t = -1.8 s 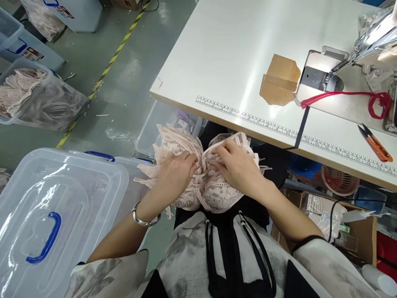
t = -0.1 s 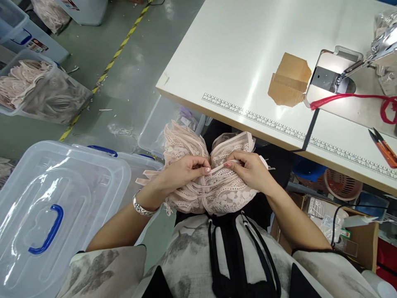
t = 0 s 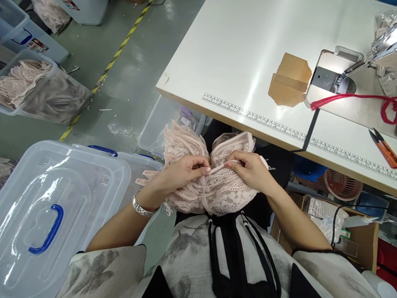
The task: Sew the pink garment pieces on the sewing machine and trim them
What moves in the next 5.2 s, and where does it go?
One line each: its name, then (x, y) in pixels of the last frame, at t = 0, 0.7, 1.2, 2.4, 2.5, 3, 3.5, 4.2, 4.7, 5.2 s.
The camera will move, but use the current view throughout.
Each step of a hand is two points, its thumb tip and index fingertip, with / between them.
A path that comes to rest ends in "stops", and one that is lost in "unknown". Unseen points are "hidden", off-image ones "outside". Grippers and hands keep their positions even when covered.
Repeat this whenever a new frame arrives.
left hand: (217, 172)/(207, 177) (217, 172)/(207, 177) (221, 175)/(214, 181) (199, 160)/(190, 169) (198, 160)/(189, 169) (197, 159)/(187, 168) (193, 159)/(189, 163) (198, 167)/(206, 169) (217, 177)/(213, 176) (217, 171)/(211, 177)
right hand: (224, 161)/(228, 168) (224, 163)/(227, 169) (226, 171)/(226, 177) (225, 165)/(229, 171) (225, 164)/(228, 170) (225, 163)/(229, 170) (220, 171)/(221, 178) (218, 157)/(216, 162) (229, 157)/(237, 163) (230, 156)/(237, 162)

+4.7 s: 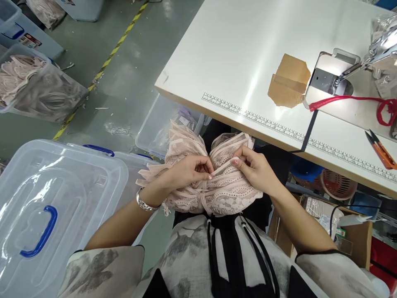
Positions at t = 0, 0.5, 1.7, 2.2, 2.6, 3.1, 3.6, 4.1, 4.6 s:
left hand: (217, 177)/(212, 176) (217, 172)/(211, 177) (220, 171)/(216, 179) (221, 170)/(205, 179) (212, 167)/(207, 176) (201, 167)/(192, 173) (204, 169)/(193, 176) (195, 194)/(187, 190) unknown
right hand: (229, 157)/(237, 164) (230, 157)/(236, 163) (229, 158)/(234, 164) (229, 159)/(234, 164) (232, 159)/(237, 164) (232, 157)/(237, 163) (231, 157)/(237, 163) (223, 199)/(226, 185) (241, 188)/(243, 188)

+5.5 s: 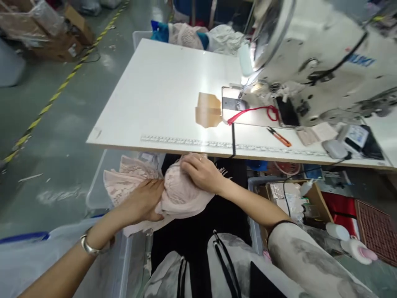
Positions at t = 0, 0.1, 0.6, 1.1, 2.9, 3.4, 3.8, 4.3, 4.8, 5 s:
bundle of pink lace garment pieces: (164, 190) (163, 189) (169, 187) (164, 207) hidden hidden (152, 214) (162, 190) (152, 195) (147, 202)
red fabric tie strip: (256, 109) (256, 109) (243, 110) (187, 195) hidden hidden hidden (152, 176) (143, 178) (142, 181)
left hand: (162, 214)/(170, 188) (162, 210)/(170, 189) (172, 218)/(174, 187) (172, 198)/(172, 199) unknown
right hand: (188, 165)/(185, 166) (208, 153)/(203, 154) (255, 103)/(251, 112) (192, 201)/(189, 202) unknown

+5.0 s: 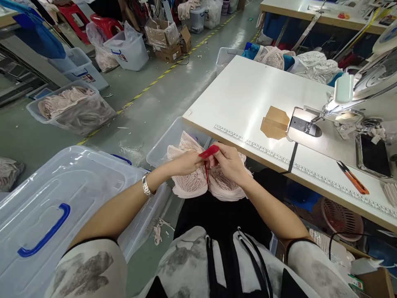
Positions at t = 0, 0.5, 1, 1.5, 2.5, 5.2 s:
bundle of pink lace garment pieces: (208, 171) (209, 169) (209, 169) (209, 169) (209, 169) (245, 107)
red fabric tie strip: (207, 156) (203, 173) (207, 164) (206, 175) (208, 179) (225, 115)
left hand: (203, 161)/(206, 168) (203, 163)/(199, 167) (204, 159)/(202, 165) (191, 139)/(188, 145) (207, 179)/(204, 181) unknown
right hand: (210, 146)/(211, 161) (204, 188)/(199, 189) (213, 164)/(212, 171) (222, 210)/(225, 220) (213, 182)/(208, 174) outside

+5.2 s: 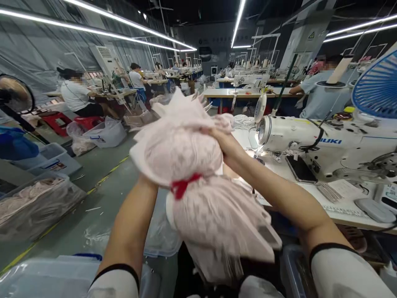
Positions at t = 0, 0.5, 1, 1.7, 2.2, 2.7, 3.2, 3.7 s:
bundle of pink lace garment pieces: (195, 174) (199, 152) (202, 150) (199, 153) (197, 151) (191, 150) (199, 150) (200, 150)
right hand: (200, 129)/(197, 124) (222, 139)/(220, 137) (222, 146)/(230, 143) (221, 169)/(220, 169) (210, 178)/(209, 181) (222, 137)/(226, 133) (222, 152)/(222, 152) (224, 159)/(226, 150)

